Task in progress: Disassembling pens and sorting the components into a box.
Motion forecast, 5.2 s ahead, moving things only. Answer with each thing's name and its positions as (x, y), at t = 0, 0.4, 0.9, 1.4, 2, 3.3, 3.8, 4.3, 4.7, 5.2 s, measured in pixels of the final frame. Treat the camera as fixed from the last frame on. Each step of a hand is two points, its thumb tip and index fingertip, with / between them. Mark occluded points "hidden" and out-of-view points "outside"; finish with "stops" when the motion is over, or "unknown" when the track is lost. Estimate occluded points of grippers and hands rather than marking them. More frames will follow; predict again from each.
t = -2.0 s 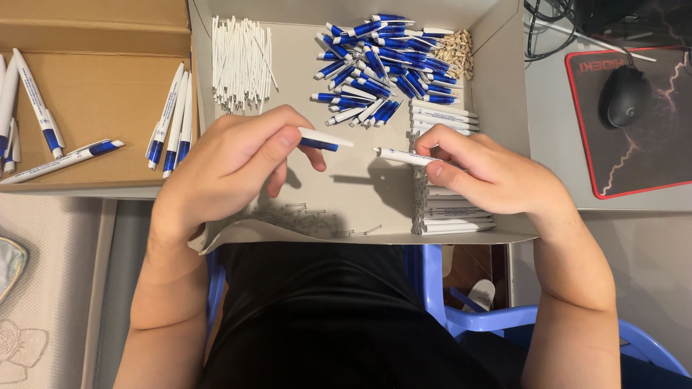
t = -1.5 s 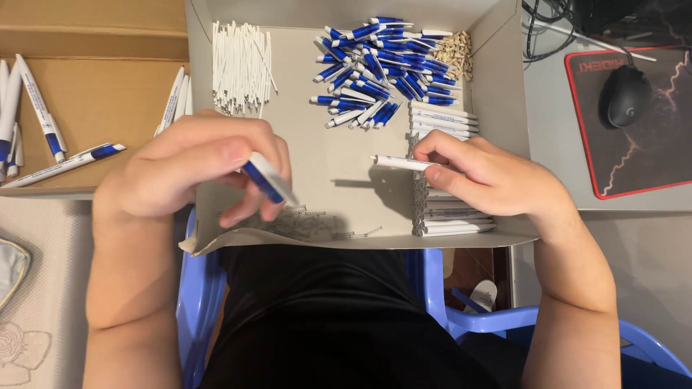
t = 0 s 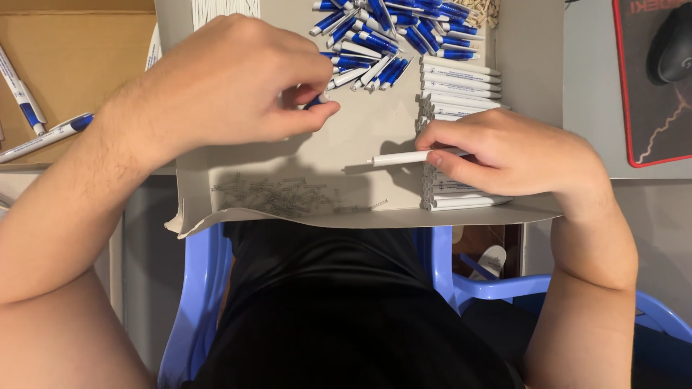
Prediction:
blue pen cap with white clip: (316, 100) (327, 85) (326, 78) (324, 71) hidden hidden hidden hidden hidden hidden
thin white ink refill: (370, 162) (370, 164) (370, 165) (369, 167) (371, 169) (372, 171) (371, 175) (373, 153) (374, 142) (365, 147)
left hand: (327, 106)/(280, 105) (339, 103)/(333, 86) (343, 111)/(336, 105) (335, 92)/(327, 80) (345, 47)/(319, 47) (303, 117)/(295, 128) unknown

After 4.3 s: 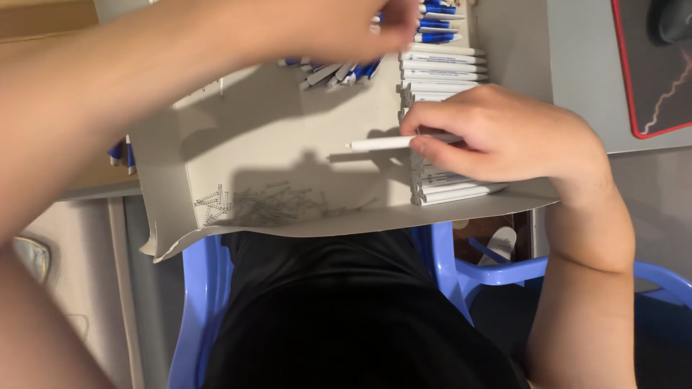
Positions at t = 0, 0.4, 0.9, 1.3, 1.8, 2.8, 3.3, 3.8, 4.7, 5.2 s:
white pen barrel: (399, 143) (397, 134) (398, 141) (400, 143) (410, 130) (392, 159) (393, 166) (393, 163) (391, 175) (440, 122)
thin white ink refill: (348, 146) (350, 135) (334, 141) (304, 135) (284, 118) (255, 70) hidden hidden hidden hidden
small metal spring: hidden hidden hidden hidden (311, 131) (363, 153) (363, 153) (363, 153) hidden hidden
left hand: (384, 56)/(400, 61) (328, 145)/(332, 145) (313, 131)/(327, 139) (253, 127)/(269, 132) (218, 102)/(240, 103) (201, 59)/(222, 62) unknown
right hand: (421, 143)/(417, 146) (416, 136)/(412, 135) (414, 146)/(407, 139) (416, 147)/(409, 141) (423, 130)/(416, 131) (404, 167)/(391, 155) (404, 171)/(392, 166) (404, 169)/(391, 162) (406, 182)/(387, 170) (462, 126)/(461, 116)

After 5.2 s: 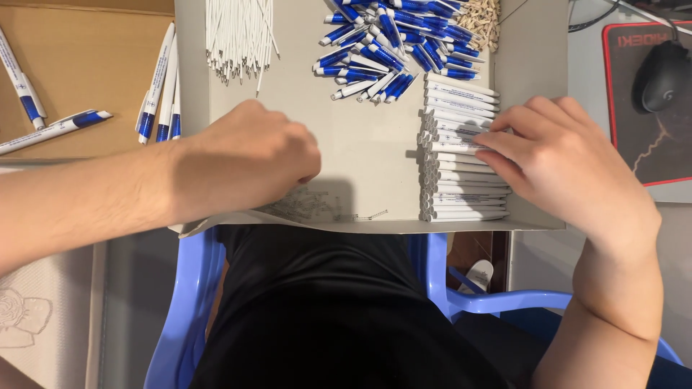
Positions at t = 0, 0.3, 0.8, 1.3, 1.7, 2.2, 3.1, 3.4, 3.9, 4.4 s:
white pen barrel: (161, 69) (161, 69) (161, 69) (161, 69) (155, 70) (136, 59) (400, 121) (391, 127) stops
blue pen cap with white clip: (146, 126) (146, 126) (146, 126) (146, 126) (147, 133) (131, 123) (270, 126) (328, 127) (326, 133) (328, 134)
left hand: (250, 160)/(263, 181) (271, 196)/(262, 199) (197, 54)/(198, 65) (155, 98)/(138, 91) (179, 109)/(137, 90) (155, 93)/(128, 98) (352, 151)/(381, 105) (333, 139)/(336, 115) (323, 142)/(331, 130) (324, 143)/(333, 128)
right hand: (483, 154)/(482, 145) (485, 149)/(481, 145) (487, 152)/(480, 142) (476, 161)/(473, 138) (471, 163)/(472, 143) (473, 163)/(474, 144) (407, 130)/(395, 108) (401, 138)/(392, 128) (400, 135)/(392, 136) (401, 135)/(394, 138)

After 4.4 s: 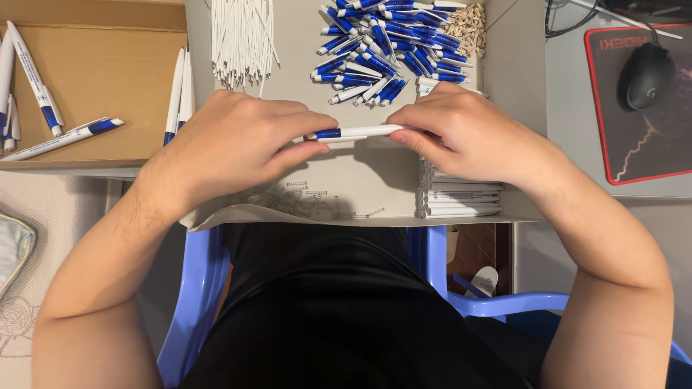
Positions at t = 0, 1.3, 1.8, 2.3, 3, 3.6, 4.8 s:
white pen barrel: (384, 130) (381, 144) (381, 136) (382, 133) (389, 142) (389, 148) (394, 146)
left hand: (323, 145)/(331, 131) (318, 153)/(308, 149) (327, 151)/(317, 147) (318, 140)/(300, 148) (319, 141)/(308, 149) (320, 141)/(291, 155) (323, 142)/(301, 152)
right hand: (395, 136)/(389, 140) (399, 148)/(416, 159) (395, 135)/(401, 141) (397, 135)/(399, 137) (436, 147)/(433, 145) (438, 144)/(434, 149) (434, 156)/(433, 151)

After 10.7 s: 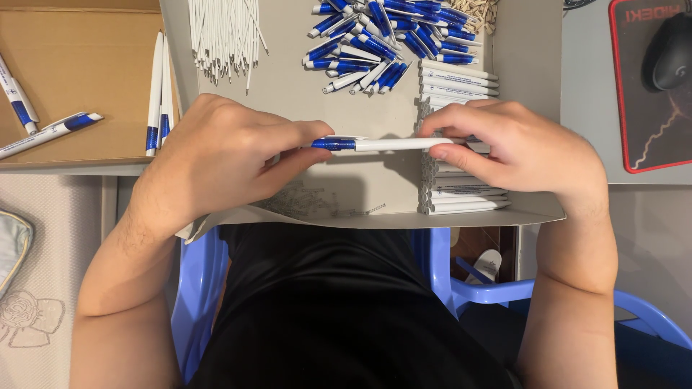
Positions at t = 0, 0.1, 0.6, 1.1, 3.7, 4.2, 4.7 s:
white pen barrel: (407, 144) (406, 143) (423, 136) (434, 132) (426, 135) (428, 128) (429, 123)
blue pen cap with white clip: (334, 143) (334, 142) (325, 130) (312, 125) hidden hidden hidden
thin white ink refill: hidden hidden (367, 135) (387, 129) (370, 144) (373, 126) (366, 114)
left hand: (321, 143)/(321, 146) (321, 144)/(319, 143) (313, 137)/(316, 120) (303, 134)/(298, 111) (401, 30)/(399, 20) (374, 128)/(375, 127) (355, 117)/(361, 121)
right hand: (436, 152)/(425, 139) (437, 151)/(417, 137) (446, 144)/(435, 133) (452, 138)/(443, 137) (454, 136)/(439, 132) (455, 132)/(440, 125) (455, 128)/(441, 121)

